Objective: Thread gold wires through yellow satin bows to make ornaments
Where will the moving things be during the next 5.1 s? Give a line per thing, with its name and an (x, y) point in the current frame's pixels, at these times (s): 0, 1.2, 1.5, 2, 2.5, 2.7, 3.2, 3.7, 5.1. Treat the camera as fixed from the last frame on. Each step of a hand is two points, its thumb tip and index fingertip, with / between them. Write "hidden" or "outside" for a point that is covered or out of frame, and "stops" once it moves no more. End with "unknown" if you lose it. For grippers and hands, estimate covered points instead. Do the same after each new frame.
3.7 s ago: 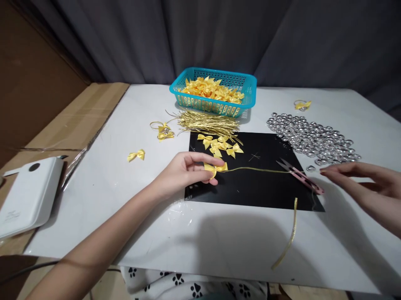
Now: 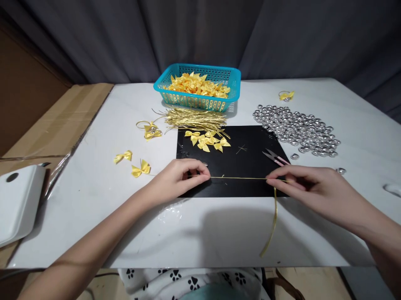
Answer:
yellow satin bow: (141, 169) (141, 169) (141, 169) (141, 169) (141, 169) (141, 169) (141, 169) (157, 170) hidden
thin gold thread: (238, 178) (239, 183) (239, 182) (215, 187) (209, 189) (212, 180) (207, 188) (225, 170) (213, 142)
pink thread snips: (280, 161) (284, 157) (292, 169) (237, 175) (237, 177) (237, 177) (240, 177) (261, 152) (296, 75)
left hand: (207, 176)/(208, 181) (208, 186)/(207, 183) (209, 181)/(205, 186) (215, 182)/(213, 191) (213, 178)/(212, 186) (209, 174)/(208, 183) (211, 174)/(211, 186) (205, 180)/(202, 187) (174, 165)/(183, 178)
right hand: (267, 182)/(269, 184) (282, 161)/(287, 158) (271, 170)/(270, 165) (217, 185)/(218, 188) (214, 183)/(212, 188) (219, 181)/(221, 191) (212, 181)/(224, 200) (238, 158)/(244, 167) (273, 100)/(301, 103)

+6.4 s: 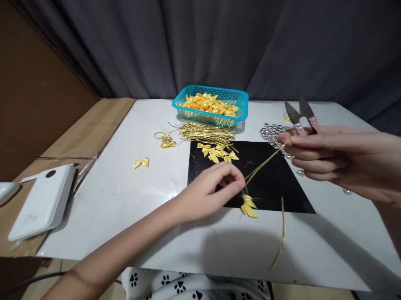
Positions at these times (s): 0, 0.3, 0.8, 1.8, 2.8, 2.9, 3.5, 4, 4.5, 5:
yellow satin bow: (249, 206) (207, 198) (210, 186) (224, 189) (220, 194) (220, 195) (216, 200) (217, 197) (225, 183) (233, 191)
thin gold thread: (263, 164) (208, 173) (199, 170) (194, 179) (225, 203) (225, 204) (227, 190) (228, 180) (210, 178) (213, 185)
pink thread snips: (305, 124) (269, 162) (240, 181) (245, 175) (244, 178) (244, 180) (235, 174) stops
left hand: (245, 181)/(244, 189) (207, 161)/(208, 167) (196, 161)/(197, 158) (154, 151)/(151, 151) (214, 195)/(215, 198) (212, 195)/(215, 198) (210, 196)/(212, 195) (210, 193)/(213, 195) (196, 176)/(197, 182) (190, 173)/(187, 168)
right hand: (282, 145)/(302, 152) (240, 169)/(246, 171) (213, 188)/(216, 180) (228, 184)/(234, 188) (248, 184)/(245, 170) (246, 183)/(243, 169) (218, 196)/(217, 203) (239, 165)/(240, 171) (233, 174)/(231, 174) (229, 174)/(236, 190)

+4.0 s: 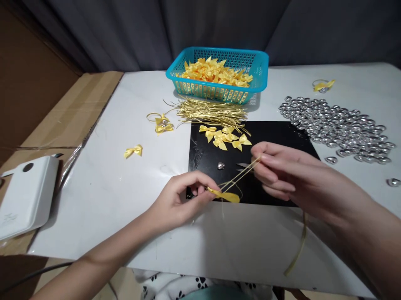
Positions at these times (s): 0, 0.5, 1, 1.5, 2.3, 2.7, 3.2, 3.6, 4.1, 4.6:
yellow satin bow: (224, 196) (236, 178) (246, 190) (228, 184) (225, 194) (229, 177) (225, 188) (231, 177) (237, 174) (224, 196)
thin gold thread: (240, 175) (215, 172) (219, 181) (234, 180) (241, 188) (244, 192) (236, 193) (229, 193) (238, 191) (239, 185)
left hand: (215, 192)/(218, 193) (196, 169)/(198, 177) (189, 165)/(184, 160) (219, 187)/(222, 185) (216, 192)/(221, 195) (213, 192)/(217, 190) (211, 190)/(212, 194) (217, 213)/(215, 222) (221, 230)/(229, 224) (223, 191)/(214, 208)
right hand: (257, 155)/(258, 162) (248, 169)/(244, 166) (242, 167)/(250, 188) (251, 156)/(240, 165) (233, 186)/(232, 185) (234, 179)/(236, 183) (228, 188)/(229, 194) (237, 176)/(241, 184) (242, 174)/(245, 181) (236, 208)/(224, 208)

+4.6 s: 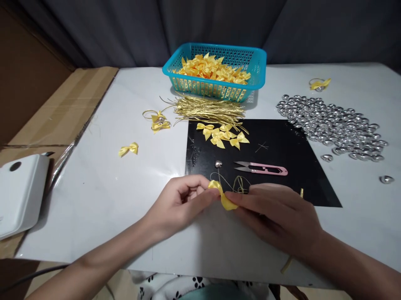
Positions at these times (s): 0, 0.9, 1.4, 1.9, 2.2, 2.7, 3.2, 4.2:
yellow satin bow: (221, 194) (215, 197) (210, 198) (209, 199) (212, 206) (209, 185) stops
thin gold thread: (237, 183) (227, 188) (285, 163) (265, 168) (246, 188) (245, 175) (257, 168) (227, 168)
left hand: (220, 189)/(211, 207) (218, 192)/(200, 206) (213, 197)/(194, 204) (207, 191)/(202, 205) (211, 193)/(201, 213) (215, 189)/(212, 178) (213, 181)/(217, 180) (211, 181)/(204, 187)
right hand: (234, 207)/(222, 206) (238, 170)/(237, 178) unknown

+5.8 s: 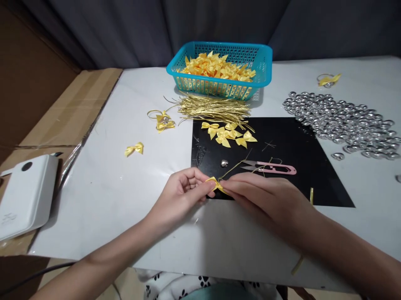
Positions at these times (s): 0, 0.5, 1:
yellow satin bow: (217, 185) (205, 173) (218, 187)
thin gold thread: (238, 165) (267, 194) (235, 166)
left hand: (219, 182)/(212, 189) (203, 168)/(197, 176) (215, 183)/(209, 188)

